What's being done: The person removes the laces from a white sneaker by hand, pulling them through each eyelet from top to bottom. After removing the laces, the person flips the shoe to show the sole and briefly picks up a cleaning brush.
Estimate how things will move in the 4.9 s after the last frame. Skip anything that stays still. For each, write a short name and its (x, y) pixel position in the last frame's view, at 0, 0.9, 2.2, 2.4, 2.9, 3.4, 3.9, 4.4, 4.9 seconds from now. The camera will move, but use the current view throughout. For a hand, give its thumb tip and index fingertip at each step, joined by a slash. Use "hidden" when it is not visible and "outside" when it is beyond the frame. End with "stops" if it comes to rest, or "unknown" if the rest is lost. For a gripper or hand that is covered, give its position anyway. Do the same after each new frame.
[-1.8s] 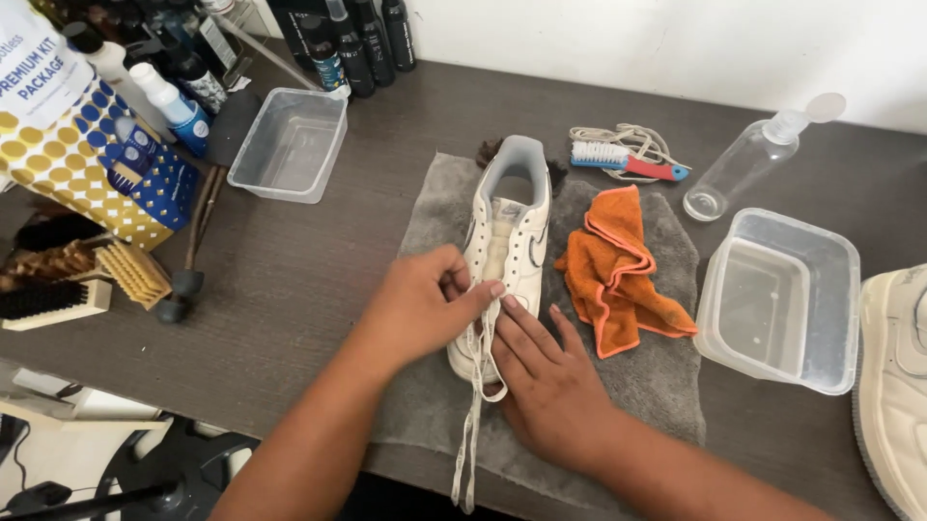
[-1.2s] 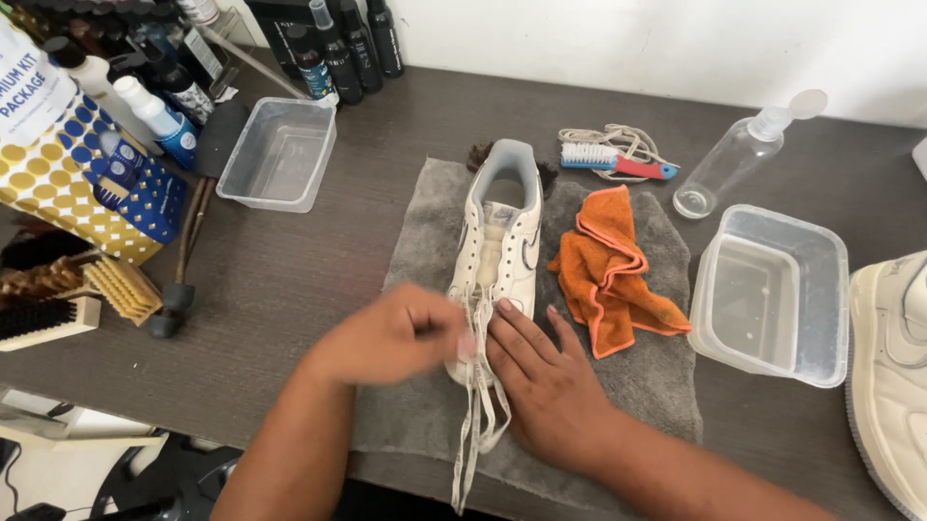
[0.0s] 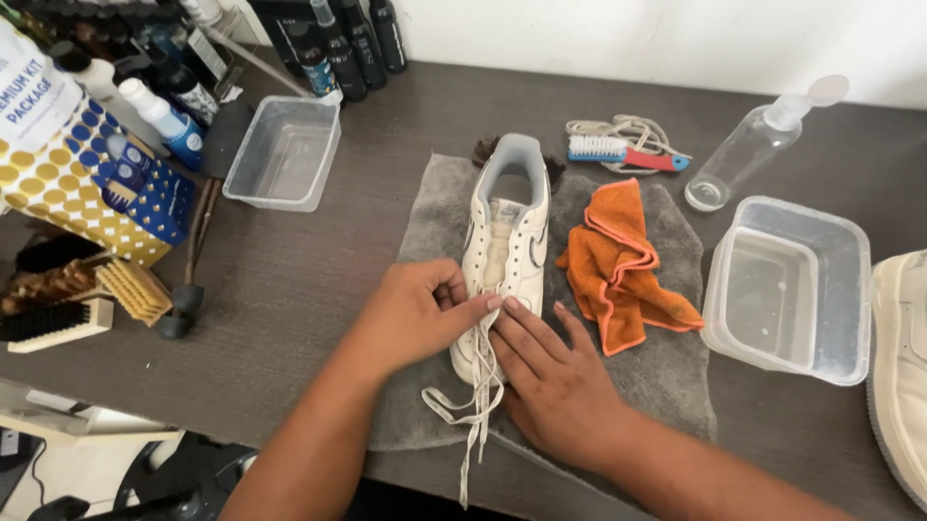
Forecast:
white shoelace: (478, 379) (476, 380) (476, 389) (475, 389) (482, 382) (489, 384) (418, 343) (434, 394) (433, 404)
left hand: (496, 304)/(452, 315) (495, 300)/(457, 316) (485, 303)/(492, 293) (496, 309)/(495, 288) (493, 311)/(487, 301) (490, 304)/(534, 259) (320, 200)/(391, 224) (513, 297)/(493, 293) (499, 297)/(481, 312)

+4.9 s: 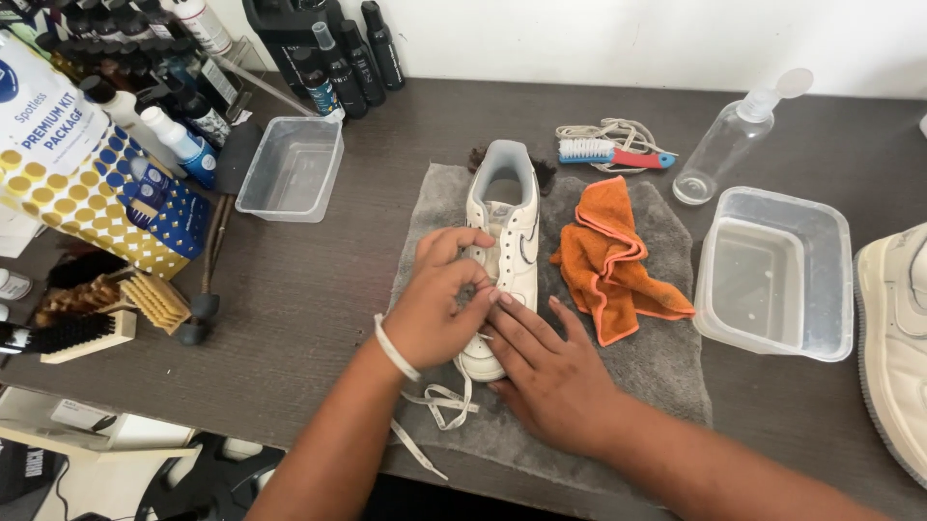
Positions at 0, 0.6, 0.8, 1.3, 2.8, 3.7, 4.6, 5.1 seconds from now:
white shoelace: (435, 394) (438, 396) (438, 395) (430, 397) (435, 406) (478, 339) (476, 372) (472, 388)
left hand: (494, 291)/(477, 305) (496, 289)/(487, 306) (482, 304)/(478, 311) (519, 311)/(509, 323) (518, 313)/(503, 327) (514, 437)/(546, 466) (473, 283)/(467, 284) (504, 304)/(506, 301)

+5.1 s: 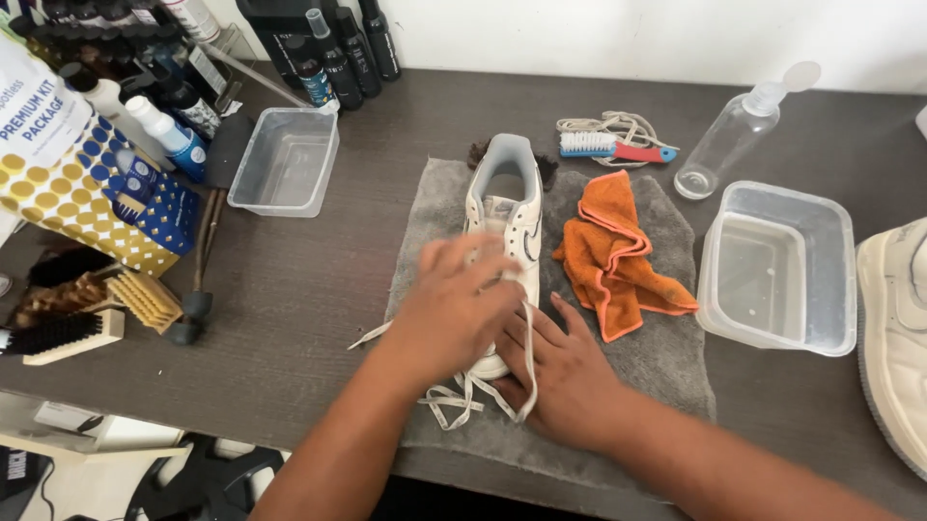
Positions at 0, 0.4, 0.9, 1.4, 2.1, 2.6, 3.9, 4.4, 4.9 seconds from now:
white shoelace: (478, 388) (482, 365) (479, 335) (478, 379) (478, 377) (492, 372) (448, 331) (460, 354) (475, 361)
left hand: (509, 302)/(512, 299) (531, 509)/outside (525, 425)/(553, 453) (476, 299)/(481, 294) (483, 299)/(475, 300) (486, 339)/(474, 341) (294, 220)/(329, 235) (428, 268)/(421, 232) (514, 303)/(491, 295)
right hand: (496, 381)/(492, 331) (495, 382)/(485, 325) (496, 394)/(490, 333) (494, 377)/(495, 329) (493, 378)/(497, 332) (504, 366)/(503, 326) (506, 367)/(506, 305) (505, 368)/(508, 301) (507, 369)/(527, 287)

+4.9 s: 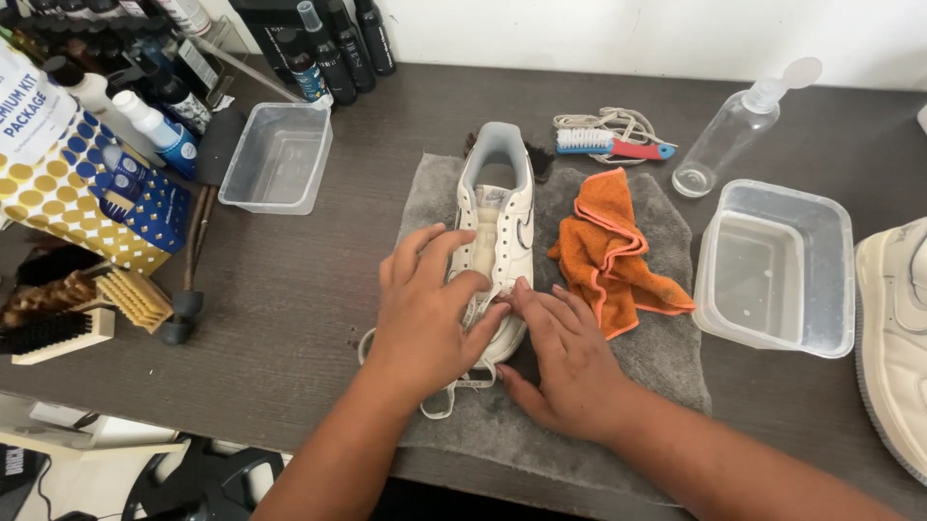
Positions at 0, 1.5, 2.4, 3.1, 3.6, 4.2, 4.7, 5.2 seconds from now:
white shoelace: (466, 362) (490, 393) (494, 418) (490, 418) (471, 440) (485, 408) (477, 415) (501, 413)
left hand: (507, 303)/(483, 295) (517, 350)/(507, 360) (475, 378)/(477, 388) (485, 376)/(496, 252) (489, 380)/(494, 253) (450, 286)/(468, 272) (460, 302)/(460, 304) (499, 417)/(499, 417)
right hand: (499, 370)/(519, 287) (502, 365)/(518, 290) (505, 357)/(500, 330) (508, 443)/(497, 433) (519, 476)/(508, 470) (528, 361)/(512, 308) (506, 358)/(503, 304) (508, 357)/(506, 304)

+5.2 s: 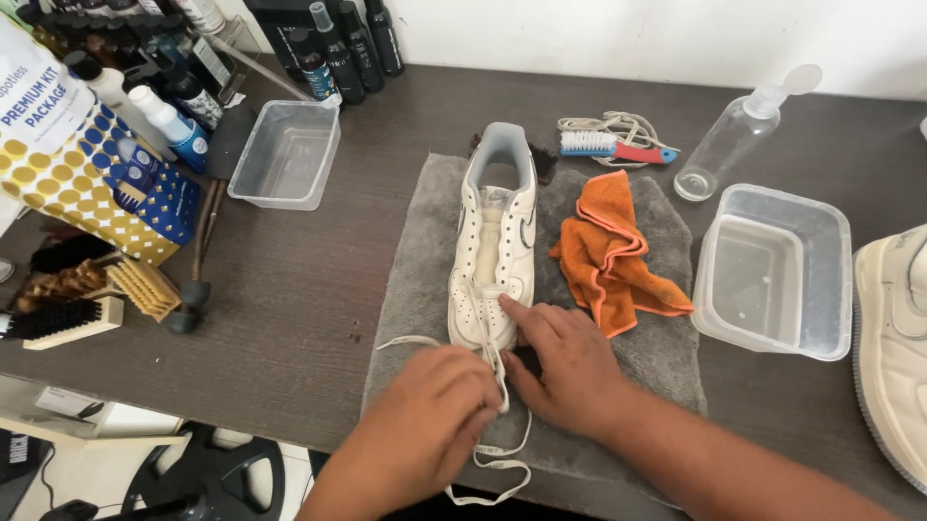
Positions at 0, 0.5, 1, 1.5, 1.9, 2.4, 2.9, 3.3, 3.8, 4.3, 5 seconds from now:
white shoelace: (497, 405) (474, 407) (483, 409) (498, 389) (517, 414) (493, 420) (513, 425) (520, 454) (493, 425) (508, 360) (509, 407)
left hand: (494, 409)/(494, 410) (471, 284)/(448, 292) (473, 373)/(461, 382) (510, 507)/(515, 503) (521, 422)/(510, 423) (461, 343)/(474, 334) (499, 438)/(502, 437) (513, 450)/(522, 438) (557, 313)/(565, 311) (338, 178)/(343, 182) (578, 350)/(567, 387)
right hand: (505, 354)/(505, 301) (503, 356)/(501, 303) (501, 354)/(502, 305) (509, 358)/(500, 305) (509, 357)/(502, 304) (505, 357)/(498, 308) (507, 356)/(501, 305) (511, 351)/(500, 308) (559, 335)/(552, 300) (621, 318)/(617, 327) (577, 369)/(583, 357)

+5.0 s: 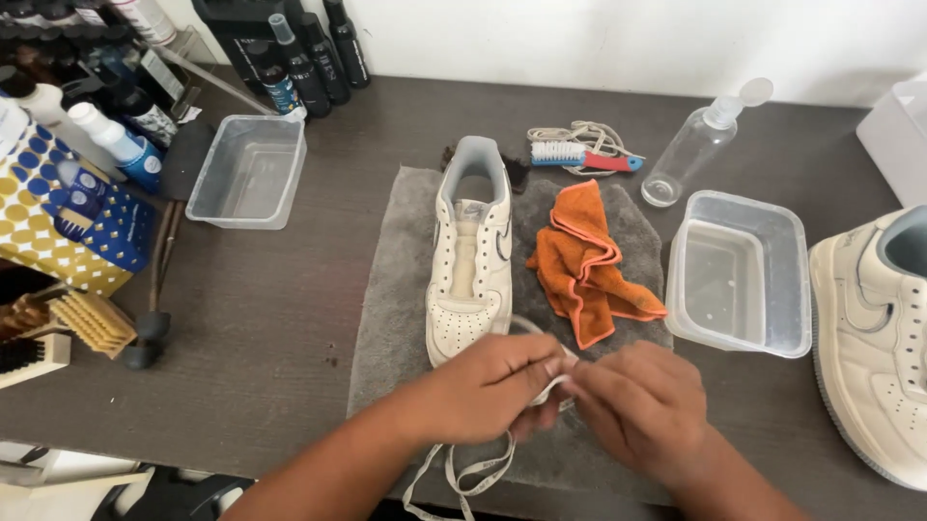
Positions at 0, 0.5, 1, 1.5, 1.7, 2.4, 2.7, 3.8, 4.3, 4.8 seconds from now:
white shoelace: (500, 427) (485, 283) (541, 395) (543, 383) (465, 287) (551, 371) (497, 372) (535, 386) (551, 419) (547, 371)
left hand: (565, 364)/(556, 401) (266, 202)/(267, 210) (541, 352)/(543, 388) (522, 354)/(513, 393) (313, 240)/(311, 281) (549, 368)/(546, 410) (458, 344)/(514, 386) (521, 392)/(523, 407) (576, 498)/(600, 359) (534, 384)/(535, 397)
right hand: (566, 384)/(571, 372) (603, 339)/(605, 330) (546, 406)/(544, 396) (572, 373)/(573, 351) (591, 357)/(580, 335) (554, 421)/(540, 401) (578, 383)/(562, 362) (544, 398)/(535, 355) (581, 439)/(561, 415) (608, 375)/(594, 358)

